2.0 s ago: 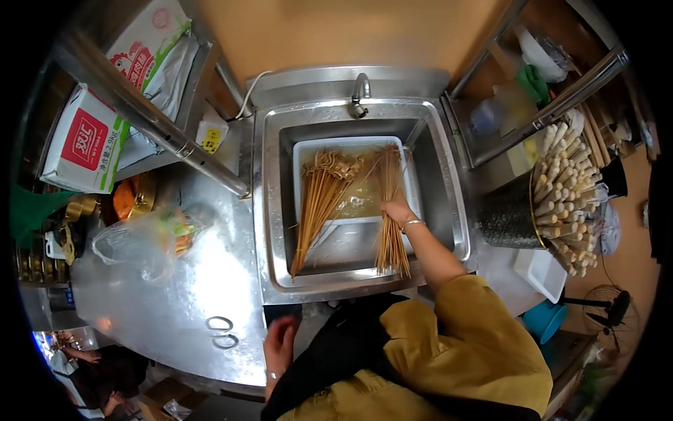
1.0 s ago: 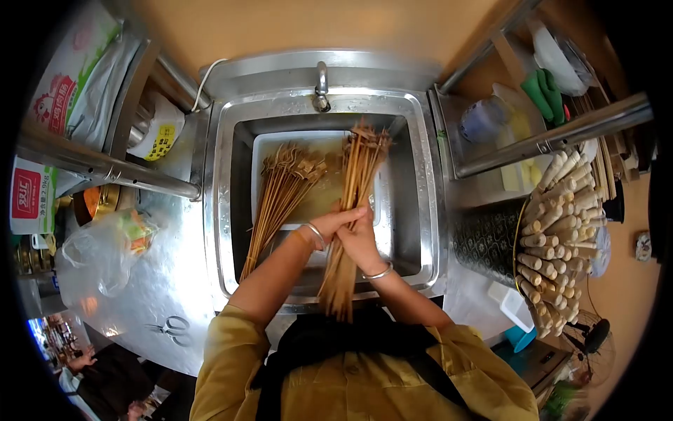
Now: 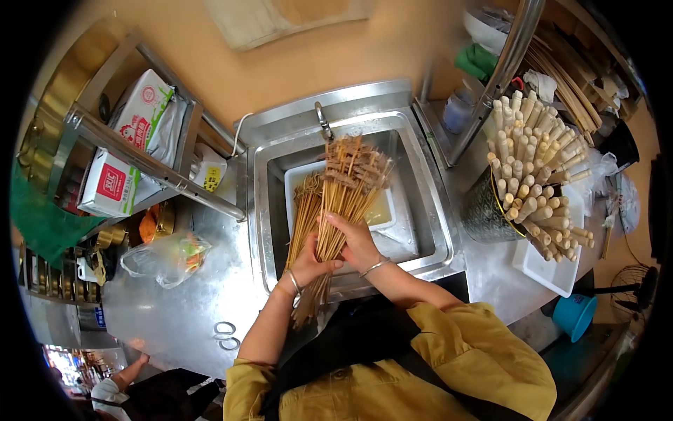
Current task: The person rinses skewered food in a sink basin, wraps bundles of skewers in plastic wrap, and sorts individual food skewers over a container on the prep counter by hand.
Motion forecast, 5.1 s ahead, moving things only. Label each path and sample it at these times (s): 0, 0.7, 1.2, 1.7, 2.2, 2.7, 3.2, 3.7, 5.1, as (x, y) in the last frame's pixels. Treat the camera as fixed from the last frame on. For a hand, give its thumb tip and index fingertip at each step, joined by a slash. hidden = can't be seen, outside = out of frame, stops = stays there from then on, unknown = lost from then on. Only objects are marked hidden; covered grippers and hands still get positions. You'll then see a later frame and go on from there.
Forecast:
large bundle of meat skewers: (334, 221) (328, 238) (317, 242) (310, 256) (321, 258) (336, 293) (458, 357) (577, 293) (590, 242)
white rectangular plastic tray: (549, 258) (549, 258) (549, 258) (549, 258) (549, 258) (549, 258) (563, 248) (579, 255) (603, 235)
left hand: (339, 256)/(325, 231) (334, 285)/(332, 267) (325, 297)/(324, 282) (319, 303)/(322, 287) (329, 300)/(332, 288) (342, 332)/(337, 324) (445, 390)/(445, 380) (573, 319)/(569, 314) (592, 270)/(588, 259)
right hand: (333, 214)/(330, 207) (330, 230)/(324, 223) (325, 251)/(317, 238) (319, 258)/(310, 249) (326, 254)/(326, 243) (448, 295)/(446, 287) (541, 295)/(545, 292) (557, 307)/(560, 299) (606, 239)/(604, 241)

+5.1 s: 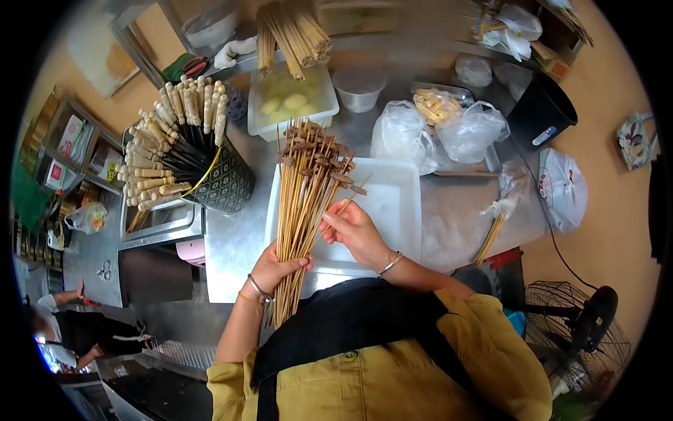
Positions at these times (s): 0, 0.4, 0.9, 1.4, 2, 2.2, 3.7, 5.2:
small bunch of meat skewers: (334, 216) (329, 222) (330, 224) (338, 225) (346, 223) (347, 225) (341, 226) (347, 227)
right hand: (330, 214)/(330, 218) (333, 215)/(332, 219) (331, 220)/(333, 220) (334, 221)/(338, 224) (334, 221)/(331, 218) (338, 219)/(334, 217) (339, 210)/(336, 207) (350, 212)/(343, 207)

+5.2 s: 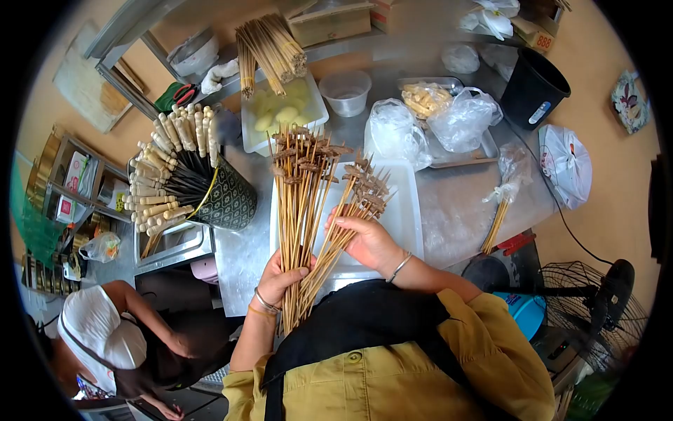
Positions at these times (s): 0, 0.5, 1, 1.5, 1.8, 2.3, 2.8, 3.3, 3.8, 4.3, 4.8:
large bundle of meat skewers: (297, 221) (273, 224) (214, 243) (222, 252) (194, 254) (196, 256) (200, 253) (207, 249) (207, 241) stops
small bunch of meat skewers: (340, 232) (351, 226) (306, 242) (280, 256) (284, 256) (290, 256) (292, 250) (282, 243) (270, 227) (277, 233) (277, 234)
left hand: (306, 271)/(306, 251) (286, 270)/(279, 250) (237, 279)/(231, 269) (241, 290)/(233, 276) (216, 292)/(209, 278) (222, 293)/(213, 281) (226, 292)/(218, 282) (229, 282)/(223, 273) (230, 276)/(223, 268) stops
right hand: (341, 217)/(334, 212) (375, 164)/(371, 179) (320, 192)/(325, 201) (297, 224)/(301, 226) (300, 235)/(305, 238) (312, 225)/(316, 229) (322, 223)/(322, 225) (308, 224)/(311, 227) (308, 200)/(311, 199) (313, 199)/(312, 195) (314, 193)/(314, 191)

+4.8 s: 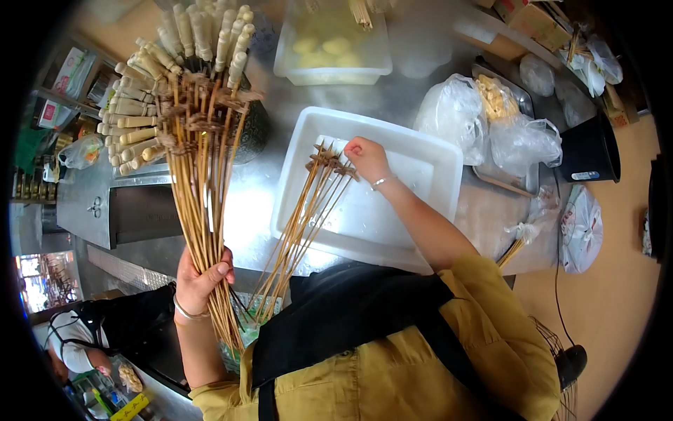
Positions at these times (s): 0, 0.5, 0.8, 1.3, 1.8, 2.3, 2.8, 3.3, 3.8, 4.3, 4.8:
large bundle of meat skewers: (202, 200) (230, 222) (207, 248) (208, 232) (208, 234) (207, 235) (224, 239) (262, 254) (272, 239) (242, 252) (259, 315)
small bunch of meat skewers: (303, 219) (325, 255) (305, 236) (299, 224) (303, 221) (301, 222) (304, 221) (301, 215) stops
left hand: (228, 262)/(220, 244) (248, 284)/(240, 262) (228, 305)/(220, 285) (227, 295)/(219, 268) (229, 297)/(221, 271) (228, 298)/(220, 275) (242, 294)/(238, 268) (269, 311)/(270, 291) (276, 268)/(278, 260) (256, 293)/(257, 270) (286, 359)/(278, 339)
right hand: (347, 154)/(347, 151) (350, 163)/(351, 162) (336, 157)/(338, 154) (346, 151)/(346, 149) (339, 157)/(336, 154) (344, 150)/(342, 145) (340, 150)/(342, 144) (330, 162)/(327, 149) (422, 190)/(413, 185) (402, 226)/(397, 220) (425, 234)/(407, 240)

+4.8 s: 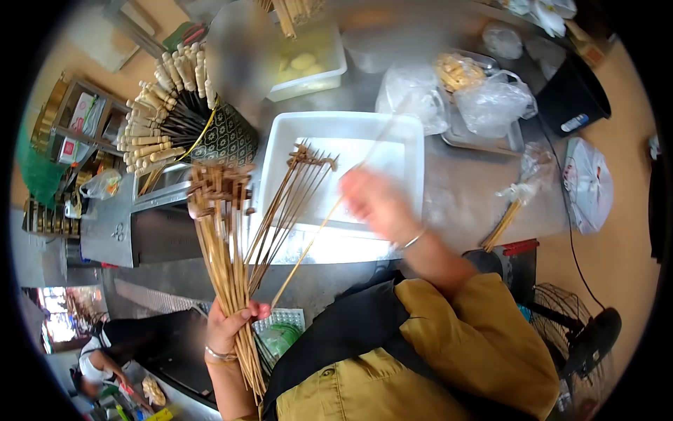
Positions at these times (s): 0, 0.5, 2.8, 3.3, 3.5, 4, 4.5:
large bundle of meat skewers: (228, 268) (170, 344) hidden hidden hidden hidden hidden
single bare bamboo skewer: (336, 205) (456, 184) (438, 164) stops
left hand: (250, 310)/(248, 295) (210, 372)/(201, 358) unknown
right hand: (354, 178)/(342, 188) (458, 185)/(463, 183) unknown

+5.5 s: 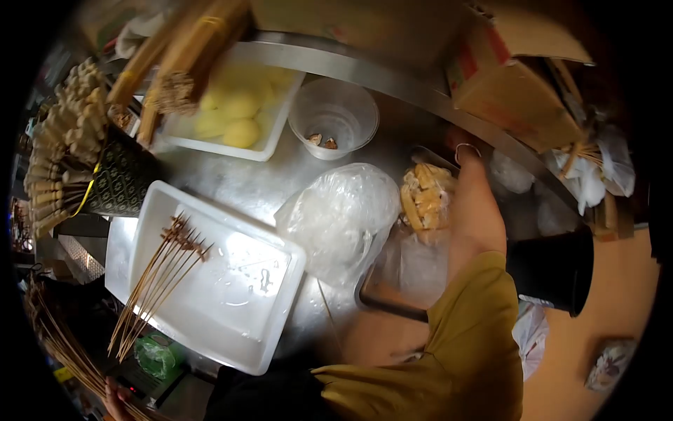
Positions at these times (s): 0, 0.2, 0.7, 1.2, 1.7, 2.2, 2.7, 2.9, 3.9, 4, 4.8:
large bundle of meat skewers: (74, 358) (77, 384) (55, 322) (69, 306) (114, 350) (134, 351) (127, 354) (123, 352) (76, 325) (74, 334) (90, 329)
small bunch of meat skewers: hidden hidden hidden hidden hidden (179, 365) (167, 369) (162, 368) (115, 383) (114, 381) (131, 384)
left hand: (106, 383)/(102, 376) (103, 394)/(97, 385) (85, 363)/(74, 344) (87, 355)/(78, 321) (117, 384)/(123, 365) (133, 387)/(145, 367) (130, 386)/(136, 364) (126, 384)/(130, 362) (99, 369)/(94, 346) (98, 379)/(95, 354) (109, 365)/(107, 344)
right hand: (447, 128)/(450, 129) (445, 136)/(450, 134) (279, 311)/(281, 295) (190, 392)/(193, 381) (136, 384)/(134, 363) (159, 368)/(156, 360) (146, 366)/(147, 360) (143, 366)/(144, 360) (95, 371)/(98, 361) (91, 366)/(95, 360) (122, 378)/(130, 379)

